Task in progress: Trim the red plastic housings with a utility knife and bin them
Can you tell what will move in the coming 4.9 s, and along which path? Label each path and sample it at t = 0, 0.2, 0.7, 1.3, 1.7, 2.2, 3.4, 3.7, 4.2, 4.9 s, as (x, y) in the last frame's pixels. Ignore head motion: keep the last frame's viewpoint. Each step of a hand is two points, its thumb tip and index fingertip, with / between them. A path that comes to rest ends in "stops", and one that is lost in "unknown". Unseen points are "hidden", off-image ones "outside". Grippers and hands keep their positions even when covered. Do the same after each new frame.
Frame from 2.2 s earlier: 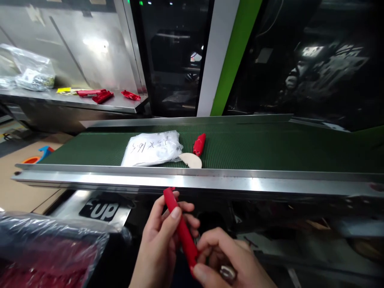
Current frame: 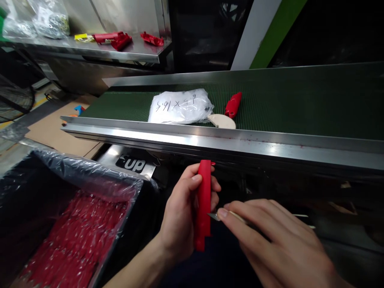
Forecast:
red plastic housing: (203, 205) (201, 197) (203, 197) (221, 213) (210, 210) (214, 211) (241, 236) (214, 235) (215, 243) (205, 226)
cream-handled utility knife: (243, 219) (243, 229) (255, 214) (258, 181) (251, 181) (263, 185) (266, 177) (270, 192) (273, 190) (264, 200)
left hand: (201, 175)/(212, 170) (199, 169)/(208, 166) (200, 169)/(206, 165) (239, 205)/(224, 185) (227, 194)/(218, 177) (230, 198)/(219, 180) (236, 240)/(251, 210) (214, 200)/(246, 205) (213, 207)/(250, 221) (204, 183)/(232, 187)
right hand: (246, 232)/(220, 218) (239, 241)/(217, 227) (248, 215)/(234, 200) (229, 171)/(227, 183) (251, 189)/(238, 174) (254, 196)/(238, 176) (268, 192)/(257, 174) (266, 207)/(247, 193) (258, 207)/(242, 195) (264, 211)/(250, 195)

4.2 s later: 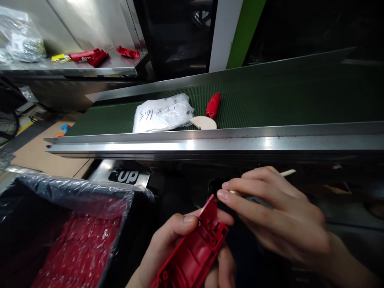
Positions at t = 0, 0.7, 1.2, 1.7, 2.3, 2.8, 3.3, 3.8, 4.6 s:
red plastic housing: (195, 250) (187, 234) (178, 198) (174, 193) (155, 205) (152, 205) (148, 205) (162, 174) (180, 191)
cream-handled utility knife: (249, 187) (239, 199) (211, 238) (210, 225) (260, 119) stops
small clear plastic bag: hidden hidden hidden hidden hidden hidden (170, 108) (179, 164) (202, 181)
left hand: (194, 212)/(228, 222) (185, 189)/(211, 189) (166, 169)/(184, 163) (162, 167)/(178, 162) (154, 185)/(153, 181) unknown
right hand: (238, 206)/(219, 197) (240, 209)/(223, 197) (215, 248)/(189, 240) (224, 231)/(196, 224) (192, 115)/(187, 119) (171, 121)/(177, 121) (172, 101)/(178, 101) (188, 161)/(192, 161) (198, 192)/(199, 195)

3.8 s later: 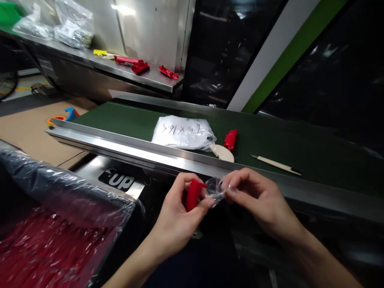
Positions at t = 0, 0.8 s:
red plastic housing: (194, 195) (206, 218)
small clear plastic bag: (215, 190) (228, 212)
left hand: (211, 196)/(201, 186) (225, 222)/(210, 206)
right hand: (228, 191)/(230, 191) (224, 223)/(223, 226)

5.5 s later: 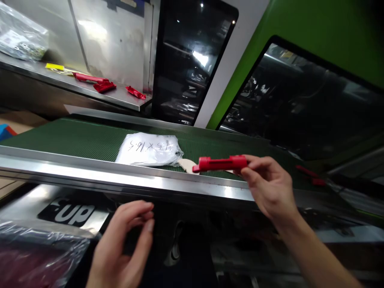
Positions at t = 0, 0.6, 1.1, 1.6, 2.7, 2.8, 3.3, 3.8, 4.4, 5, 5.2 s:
red plastic housing: (221, 164) (198, 210) (190, 211) (189, 221) (132, 267) (127, 272) (131, 267) (133, 267) (134, 264) (145, 221) (149, 207)
right hand: (243, 170)/(248, 169) (232, 213)/(223, 203) (223, 216)/(213, 206) (215, 204)/(208, 208) (171, 155)/(173, 155) (173, 154)/(174, 156) (173, 159)/(174, 159) (163, 155)/(167, 156) (178, 151)/(176, 151) (173, 137)/(176, 141) (182, 135)/(182, 138)

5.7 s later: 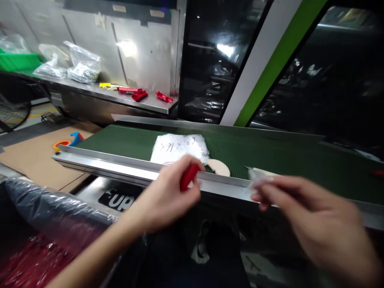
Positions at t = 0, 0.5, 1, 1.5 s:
red plastic housing: (189, 176) (194, 251) (224, 254) (255, 265)
small clear plastic bag: (258, 181) (227, 227) (232, 227) (235, 227)
left hand: (199, 186)/(202, 177) (217, 247)/(205, 248) (221, 258)/(217, 223) (215, 232)/(210, 235)
right hand: (262, 188)/(257, 181) (219, 255)/(224, 266) (234, 264)/(226, 257) outside

